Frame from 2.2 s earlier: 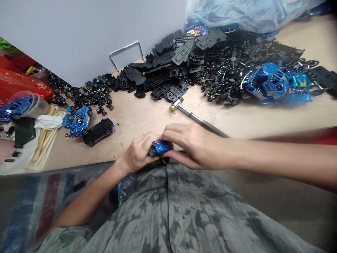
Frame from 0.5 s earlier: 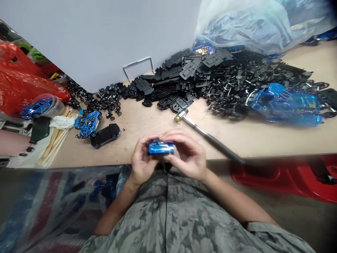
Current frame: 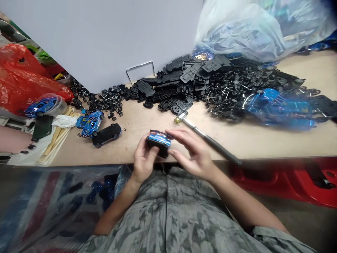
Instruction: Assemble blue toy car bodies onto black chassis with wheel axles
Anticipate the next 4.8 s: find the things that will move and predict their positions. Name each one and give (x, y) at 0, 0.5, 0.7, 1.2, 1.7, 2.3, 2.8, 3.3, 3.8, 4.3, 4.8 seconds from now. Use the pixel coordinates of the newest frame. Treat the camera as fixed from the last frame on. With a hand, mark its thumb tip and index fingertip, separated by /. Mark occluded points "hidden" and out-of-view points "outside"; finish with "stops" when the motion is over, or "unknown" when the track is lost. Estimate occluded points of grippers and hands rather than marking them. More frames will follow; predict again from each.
blue toy car body: (159, 141) (161, 146) (157, 147) (159, 153) (161, 155) (152, 147) (152, 145) (162, 132) (159, 140) (152, 140) (164, 129)
black toy car chassis with wheels: (160, 148) hidden hidden hidden hidden (159, 151) (158, 150) (161, 139) (156, 142) (152, 144) (149, 146)
left hand: (157, 147)/(154, 136) (170, 161)/(156, 131) (168, 162)/(157, 132) (163, 155)/(162, 140) (163, 156)/(165, 144) (163, 169)/(159, 135) (156, 162)/(157, 134) (155, 138)/(159, 127) (144, 130)/(158, 127) (142, 131)/(161, 128) (138, 136)/(154, 131)
right hand: (171, 149)/(168, 130) (171, 146)/(167, 137) (166, 151)/(164, 137) (168, 154)/(159, 150) (169, 154)/(160, 157) (166, 156)/(159, 145) (160, 155)/(159, 146) (162, 141)/(162, 130) (168, 150)/(161, 139) (165, 158)/(149, 152) (174, 144)/(164, 137)

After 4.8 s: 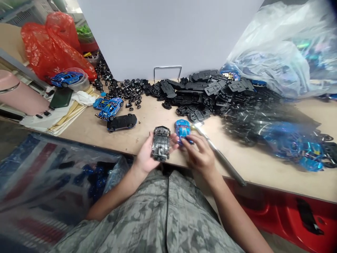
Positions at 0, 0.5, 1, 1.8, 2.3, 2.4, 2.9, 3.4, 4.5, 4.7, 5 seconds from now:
blue toy car body: (183, 131) (181, 134) (182, 128) (168, 150) (166, 151) (167, 150) (169, 148) (172, 149) (175, 148) (173, 149) (172, 150)
black toy car chassis with wheels: (161, 143) (157, 143) (161, 141) (164, 146) (163, 145) (163, 144) (164, 141) (165, 144) (168, 145) (167, 146) (166, 147)
left hand: (153, 131)/(170, 130) (149, 131)/(165, 132) (151, 129)/(170, 127) (156, 131)/(186, 131) (157, 131)/(186, 130) (157, 129)/(186, 129) (157, 125)/(183, 122) (158, 126)/(189, 125) (161, 130)/(187, 129) (158, 130)/(189, 129) (158, 130)/(188, 130)
right hand: (188, 148)/(182, 139) (180, 147)/(178, 134) (194, 148)/(190, 142) (183, 174)/(172, 173) (181, 172)/(168, 172) (181, 171)/(169, 171) (182, 171)/(171, 169) (186, 174)/(174, 175) (190, 176)/(177, 178) (187, 178)/(174, 178) (188, 178)/(176, 178)

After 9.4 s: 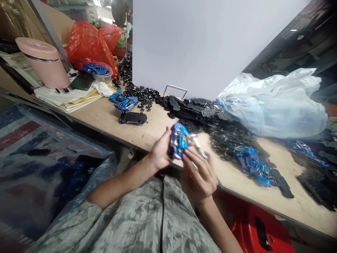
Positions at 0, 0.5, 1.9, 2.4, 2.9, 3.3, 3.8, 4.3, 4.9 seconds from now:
blue toy car body: (180, 141) (179, 139) (186, 140) (186, 139) (184, 139) (183, 139) (183, 139) (177, 146) (176, 148)
black toy car chassis with wheels: (172, 141) (171, 140) (179, 138) (179, 136) (177, 136) (177, 136) (177, 136) (176, 144) (175, 146)
left hand: (169, 127)/(189, 131) (168, 127)/(189, 132) (182, 133)/(190, 138) (186, 137)/(191, 139) (188, 140)/(190, 141) (189, 141)/(189, 142) (190, 144)/(189, 142) (179, 153)/(180, 146) (176, 151)/(176, 147)
right hand: (185, 161)/(181, 159) (185, 161)/(180, 157) (188, 162)/(187, 158) (186, 163)/(186, 159) (186, 164)/(184, 159) (186, 163)/(183, 159) (187, 164)/(185, 158) (181, 159)/(187, 148) (179, 153)/(180, 147)

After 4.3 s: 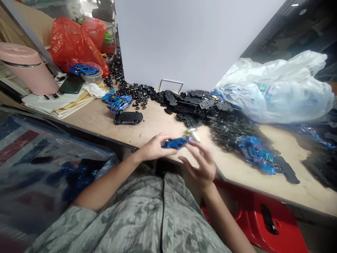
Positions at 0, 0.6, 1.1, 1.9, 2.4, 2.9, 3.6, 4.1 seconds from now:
left hand: (177, 151)/(178, 143) (175, 148)/(174, 144) (175, 146)/(172, 144) (174, 146)/(171, 141) stops
right hand: (180, 156)/(184, 144) (178, 150)/(179, 144) (179, 148)/(177, 143) (178, 147)/(173, 139) (177, 149)/(174, 141) (180, 142)/(175, 141) (179, 143)/(178, 146) (174, 142)/(174, 143)

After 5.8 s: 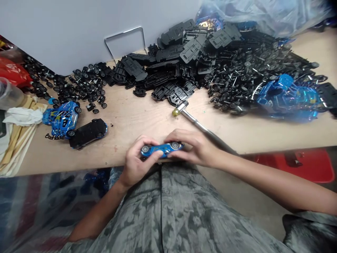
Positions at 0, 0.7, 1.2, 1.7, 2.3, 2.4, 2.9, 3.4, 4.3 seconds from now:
blue toy car body: (162, 150) (157, 152) (157, 164) (163, 147) (159, 149) (158, 149) (163, 147) (167, 147) (163, 152)
black toy car chassis with wheels: (161, 145) (154, 148) (157, 151) (163, 152) (158, 153) (156, 153) (163, 151) (167, 151) (165, 148)
left hand: (161, 151)/(158, 147) (163, 152)/(155, 150) (151, 147)/(156, 138) (163, 153)/(159, 146) (166, 154)/(162, 147) (166, 154)/(162, 148) (165, 151)/(169, 141) (168, 154)/(167, 145) (167, 157)/(167, 144)
right hand: (168, 156)/(164, 146) (166, 160)/(160, 151) (172, 165)/(164, 164) (175, 150)/(169, 143) (170, 150)/(174, 152) (169, 148)/(175, 151) (183, 150)/(175, 139) (183, 150)/(181, 136) (175, 155)/(174, 147)

